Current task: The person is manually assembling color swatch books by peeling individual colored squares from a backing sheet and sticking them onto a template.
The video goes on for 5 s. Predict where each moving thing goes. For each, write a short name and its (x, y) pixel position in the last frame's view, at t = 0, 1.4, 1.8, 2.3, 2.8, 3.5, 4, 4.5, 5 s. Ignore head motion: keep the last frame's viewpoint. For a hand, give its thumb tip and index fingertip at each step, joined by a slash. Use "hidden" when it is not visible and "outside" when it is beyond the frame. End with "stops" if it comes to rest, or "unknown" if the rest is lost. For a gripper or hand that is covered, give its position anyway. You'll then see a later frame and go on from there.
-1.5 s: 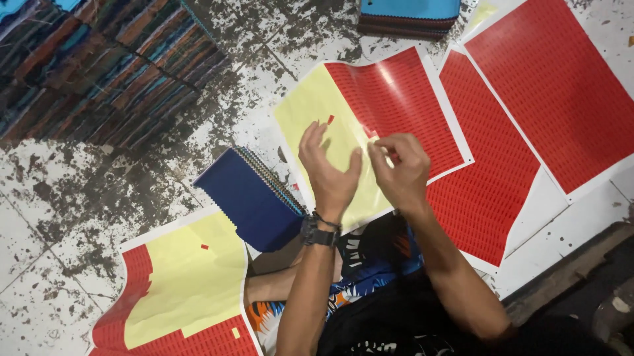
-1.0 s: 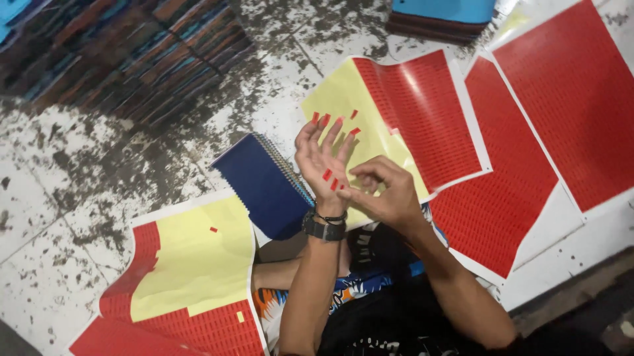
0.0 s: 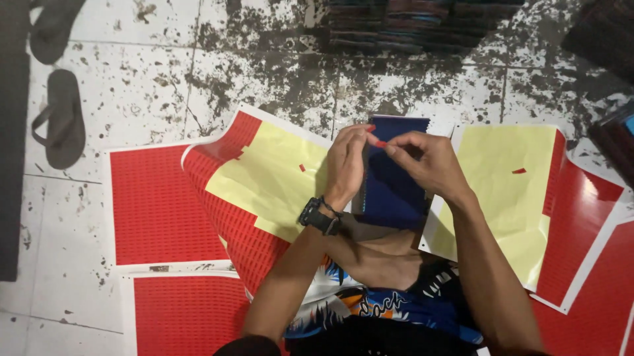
small red sticker: (371, 128) hidden (368, 119) (379, 119) (377, 116) hidden hidden hidden hidden
left hand: (361, 133)/(378, 143) (372, 138)/(377, 115) (361, 133)/(361, 99) (371, 133)/(366, 111) (375, 132)/(376, 120) (373, 136)/(377, 118) (359, 126)/(361, 102) (355, 131)/(358, 101) (358, 130)/(364, 106)
right hand: (392, 154)/(391, 151) (389, 113)/(391, 115) (384, 150)/(386, 138) (389, 123)/(387, 125) (385, 118)/(387, 120) (387, 121)/(394, 117) (396, 123)/(401, 128) (389, 131)/(386, 122) (388, 128)/(385, 127)

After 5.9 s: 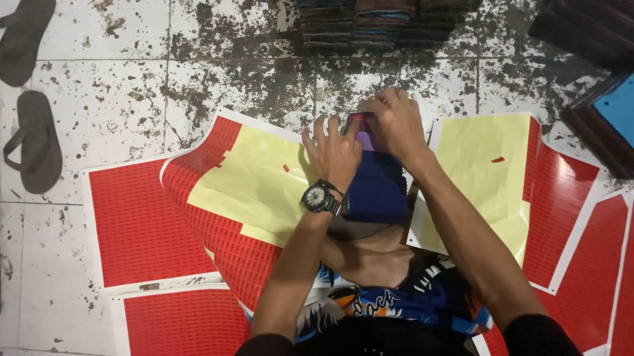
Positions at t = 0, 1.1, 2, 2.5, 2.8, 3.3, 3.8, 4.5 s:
small red sticker: hidden hidden hidden hidden hidden hidden (335, 144) (362, 125)
left hand: (352, 136)/(356, 122) (332, 129)/(328, 108) (340, 130)/(338, 108) (341, 130)/(347, 115) (352, 137)/(355, 127) (355, 139)/(357, 121) (338, 108)/(345, 96) (350, 132)/(353, 125)
right hand: (369, 122)/(369, 108) (374, 126)/(374, 129) (367, 131)/(364, 128) (370, 126)/(367, 126) (367, 124)/(367, 125) (372, 121)/(371, 112) (361, 153)/(360, 141) (369, 129)/(366, 131)

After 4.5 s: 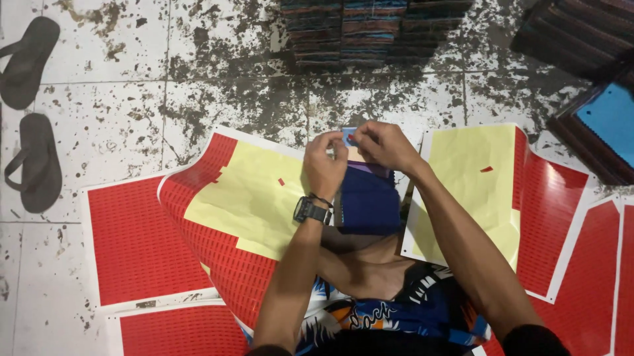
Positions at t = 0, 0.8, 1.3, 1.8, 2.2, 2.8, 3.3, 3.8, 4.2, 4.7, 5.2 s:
small red sticker: hidden hidden hidden hidden hidden (343, 159) (347, 134) (347, 135) (347, 135) (348, 136) hidden
left hand: (340, 144)/(343, 138) (342, 148)/(344, 134) (340, 152)/(344, 135) (338, 153)/(343, 138) (324, 134)/(322, 122) (323, 122)/(335, 116) (340, 150)/(342, 144) (341, 150)/(342, 143) (343, 152)/(347, 138) (332, 136)/(332, 126) (332, 116)/(352, 105)
right hand: (358, 141)/(356, 143) (360, 131)/(359, 119) (357, 131)/(357, 133) (360, 131)/(358, 134) (360, 152)/(361, 147) (354, 162)/(350, 163) (355, 138)/(353, 139) (354, 138)/(352, 141) (357, 139)/(363, 127) (362, 135)/(365, 139) (351, 169)/(347, 167)

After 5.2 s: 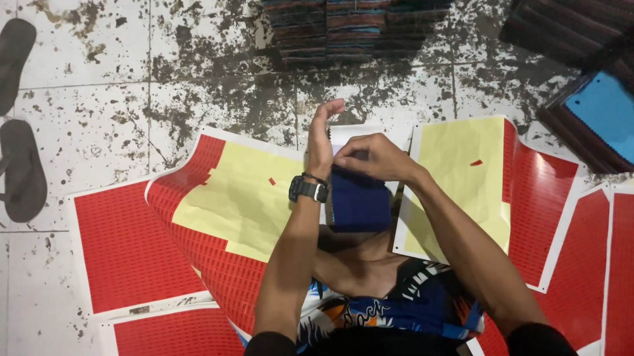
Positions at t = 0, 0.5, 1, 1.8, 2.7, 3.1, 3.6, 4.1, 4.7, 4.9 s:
left hand: (323, 111)/(343, 99) (330, 141)/(330, 136) (331, 142)/(337, 130) (320, 131)/(322, 120) (324, 120)/(335, 127) (326, 129)/(339, 134) (332, 144)/(338, 138) (335, 165)/(314, 145) (474, 209)/(492, 189) (485, 239)/(508, 198)
right hand: (343, 165)/(339, 163) (345, 134)/(343, 133) (345, 130)/(346, 130) (355, 130)/(357, 129) (364, 143)/(360, 123) (371, 171)/(367, 158) (365, 243)/(355, 236) (366, 215)/(396, 184) (519, 208)/(533, 200) (486, 218)/(500, 213)

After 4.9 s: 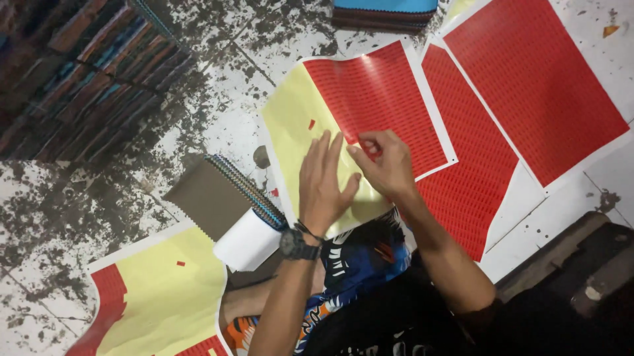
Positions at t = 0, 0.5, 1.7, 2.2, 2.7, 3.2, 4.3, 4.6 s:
small red sticker: (354, 144) (363, 145) (337, 149) hidden hidden hidden hidden (300, 141)
left hand: (359, 176)/(342, 134) (362, 158)/(344, 142) (347, 162)/(318, 140) (356, 172)/(326, 138) (351, 163)/(322, 130) (347, 156)/(311, 122) (347, 158)/(314, 116) (318, 139)/(278, 117)
right hand: (352, 154)/(361, 139) (367, 157)/(367, 142) (350, 143)/(358, 134) (350, 147)/(358, 138) (350, 145)/(355, 139) (347, 141)/(353, 133) (348, 139)/(350, 131) (339, 146)/(345, 139)

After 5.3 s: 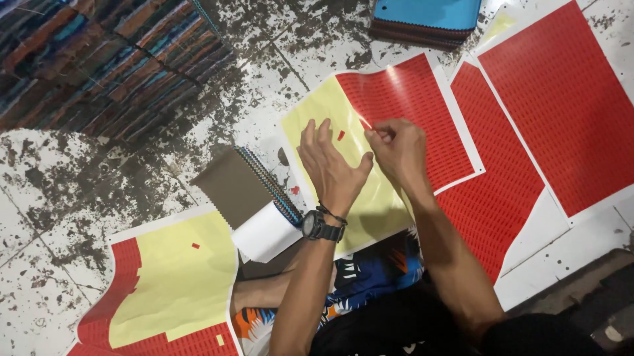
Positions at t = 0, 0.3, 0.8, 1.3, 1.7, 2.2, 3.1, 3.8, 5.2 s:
fabric swatch book: (246, 201) (246, 201) (246, 201) (246, 201) (246, 201) (246, 201) (246, 201) (260, 201) (259, 199)
small red sticker: hidden hidden hidden hidden hidden (318, 139) (197, 201) (207, 173) hidden
small red sticker: hidden hidden hidden hidden hidden (304, 125) (168, 205) hidden (180, 190)
left hand: (369, 155)/(328, 117) (358, 142)/(320, 117) (330, 131)/(301, 118) (368, 158)/(326, 123) (372, 168)/(332, 128) (278, 141)/(280, 130) (163, 222)/(192, 202) (218, 188)/(211, 184) (186, 203)/(166, 187)
right hand: (369, 137)/(374, 129) (371, 133)/(378, 128) (360, 153)/(375, 123) (367, 132)/(370, 125) (369, 139)/(375, 131) (335, 192)/(338, 185) (218, 201)/(216, 196) (217, 172)/(218, 172) (213, 171)/(219, 171)

